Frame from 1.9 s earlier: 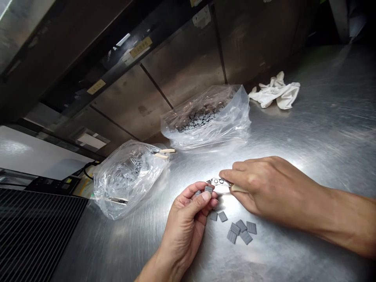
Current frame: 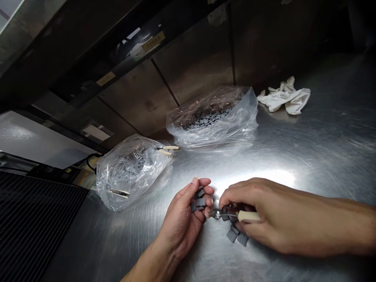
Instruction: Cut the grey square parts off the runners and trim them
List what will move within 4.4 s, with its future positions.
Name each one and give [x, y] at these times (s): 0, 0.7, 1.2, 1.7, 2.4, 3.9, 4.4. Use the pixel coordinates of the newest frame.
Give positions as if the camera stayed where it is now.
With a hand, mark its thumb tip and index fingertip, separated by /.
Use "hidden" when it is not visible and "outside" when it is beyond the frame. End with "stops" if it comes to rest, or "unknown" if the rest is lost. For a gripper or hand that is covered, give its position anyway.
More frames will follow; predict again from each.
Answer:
cream-handled side cutters: [235, 215] [234, 181] [234, 181] [234, 180] [237, 168] [227, 190] [227, 189]
bunch of grey square parts: [199, 202] [206, 215] [207, 216] [208, 217] [211, 216] [205, 215] [205, 216]
grey square part: hidden [218, 196] [220, 196] [221, 196] [216, 198] [211, 191] [211, 190]
left hand: [199, 179]/[209, 181] [210, 187]/[224, 195] [211, 187]/[225, 196] [212, 188]/[224, 200] [218, 197]/[227, 192] [217, 191]/[208, 189] [217, 192]/[209, 191]
right hand: [242, 224]/[226, 225] [216, 196]/[217, 193] [219, 192]/[216, 192] [219, 191]/[217, 193] [225, 177]/[224, 176] [241, 188]/[235, 193] [241, 189]/[236, 196]

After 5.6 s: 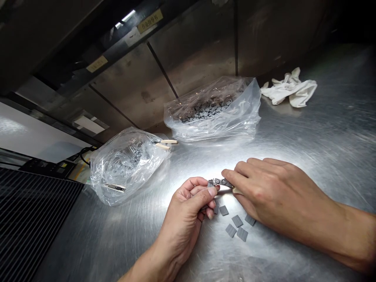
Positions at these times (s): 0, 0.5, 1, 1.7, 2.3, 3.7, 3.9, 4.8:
cream-handled side cutters: [227, 184] [227, 184] [236, 166] [235, 181] [243, 176] [231, 182] stops
bunch of grey square parts: hidden hidden [203, 207] [204, 216] [204, 212] [201, 207] stops
grey square part: hidden hidden [234, 185] [218, 190] [215, 189] [211, 187] stops
left hand: [217, 186]/[208, 186] [217, 187]/[208, 186] [215, 187]/[210, 175] [211, 184]/[219, 197] [213, 186]/[220, 186] [210, 183]/[216, 182] [210, 182]/[216, 183] [209, 183]/[213, 186]
right hand: [241, 184]/[237, 190] [242, 183]/[237, 190] [241, 171]/[232, 168] [223, 195]/[212, 188] [232, 183]/[220, 177] [239, 176]/[228, 178] [240, 176]/[230, 179] [236, 180]/[233, 183]

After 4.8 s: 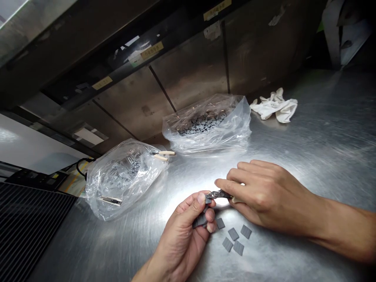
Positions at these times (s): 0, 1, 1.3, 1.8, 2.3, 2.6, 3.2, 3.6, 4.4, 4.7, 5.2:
cream-handled side cutters: [225, 195] [225, 197] [225, 197] [225, 198] [228, 186] [228, 187] [228, 189] [227, 190] [226, 194] stops
left hand: [206, 195]/[209, 199] [205, 193]/[208, 194] [206, 194]/[209, 194] [207, 194]/[211, 194] [206, 194]/[211, 193] [207, 194]/[211, 193] [209, 198]/[209, 192] [211, 197]/[210, 194] [212, 198]/[213, 194] stops
right hand: [231, 192]/[228, 195] [234, 197]/[228, 199] [232, 197]/[228, 199] [233, 196]/[230, 201] [233, 186]/[223, 183] [233, 188]/[226, 187] [232, 189]/[227, 188] [231, 190]/[227, 190] [232, 194]/[231, 196] stops

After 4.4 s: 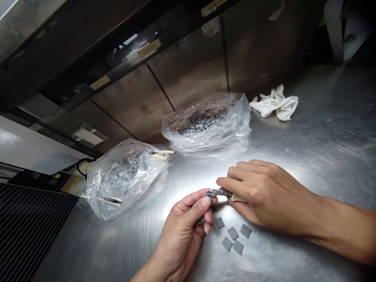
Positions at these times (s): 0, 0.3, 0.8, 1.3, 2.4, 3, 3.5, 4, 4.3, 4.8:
cream-handled side cutters: [226, 193] [225, 193] [226, 194] [228, 185] [240, 215] [239, 217] [227, 181] [226, 183] [229, 190] [227, 193]
grey square part: [209, 196] [210, 196] [210, 196] [209, 197] [203, 195] [201, 195] hidden hidden hidden hidden
grey square part: [246, 231] [246, 231] [246, 231] [246, 231] hidden hidden [213, 200] [210, 199] stops
left hand: [211, 198]/[212, 193] [212, 198]/[213, 193] [212, 198]/[215, 194] [210, 197]/[211, 188] [202, 195]/[205, 191] [200, 195]/[204, 190] [209, 199]/[211, 201] [208, 198]/[213, 188] [206, 195]/[214, 199] [205, 195]/[212, 196]
right hand: [231, 193]/[230, 195] [231, 193]/[230, 195] [229, 195]/[231, 197] [234, 187]/[226, 190] [245, 221]/[237, 223] [243, 221]/[231, 231] [210, 201]/[212, 191] [212, 197]/[213, 197] [236, 187]/[222, 189] [234, 188]/[228, 192]

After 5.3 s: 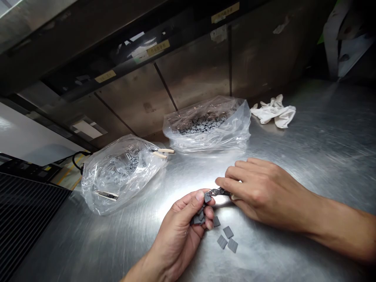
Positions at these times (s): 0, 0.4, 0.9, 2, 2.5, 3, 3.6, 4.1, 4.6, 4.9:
cream-handled side cutters: [225, 192] [224, 193] [223, 194] [221, 196] [221, 197] [221, 198] [226, 186] [224, 195] [223, 198] [223, 192]
left hand: [205, 192]/[213, 197] [206, 194]/[213, 199] [206, 193]/[213, 199] [206, 194]/[208, 199] [204, 192]/[209, 195] [204, 192]/[210, 194] [202, 194]/[206, 189] [205, 194]/[208, 191] [205, 192]/[211, 193] [205, 191]/[210, 199]
right hand: [232, 185]/[228, 193] [231, 186]/[226, 192] [230, 188]/[222, 190] [230, 191]/[224, 195] [228, 191]/[224, 196] [228, 197]/[223, 198] [231, 185]/[222, 184] [227, 193]/[219, 192] [229, 194]/[224, 196] [229, 189]/[224, 192]

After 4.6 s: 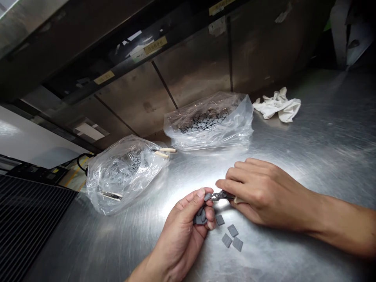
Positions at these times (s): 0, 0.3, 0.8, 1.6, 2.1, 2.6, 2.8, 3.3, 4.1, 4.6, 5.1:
cream-handled side cutters: [226, 196] [226, 190] [226, 192] [226, 193] [226, 194] [227, 192] [234, 189] [238, 227] [235, 183] [235, 184] [229, 191]
bunch of grey square parts: [200, 217] [202, 219] [202, 220] [202, 220] [203, 222] [204, 223] [200, 217] [196, 210] [205, 222] [200, 221] [200, 221]
grey square part: [207, 197] [209, 196] [210, 199] [211, 200] [211, 202] [212, 202] [206, 197] [201, 194] hidden hidden hidden
grey square part: [233, 230] [233, 230] [233, 230] [233, 230] [233, 230] [233, 230] [233, 230] [227, 219] [218, 201] [210, 196] [211, 195]
left hand: [207, 190]/[213, 191] [208, 190]/[213, 198] [207, 189]/[215, 207] [208, 191]/[215, 210] [211, 192]/[214, 211] [211, 192]/[219, 208] [205, 189]/[213, 198] [201, 191]/[205, 192] [210, 193]/[221, 202] [208, 196]/[212, 190] [209, 195]/[214, 192]
right hand: [232, 192]/[227, 195] [233, 187]/[227, 190] [233, 186]/[231, 193] [233, 188]/[233, 195] [232, 188]/[232, 195] [236, 186]/[234, 192] [234, 197]/[226, 198] [246, 231]/[236, 238] [221, 201]/[221, 199] [230, 188]/[222, 190] [237, 188]/[233, 193]

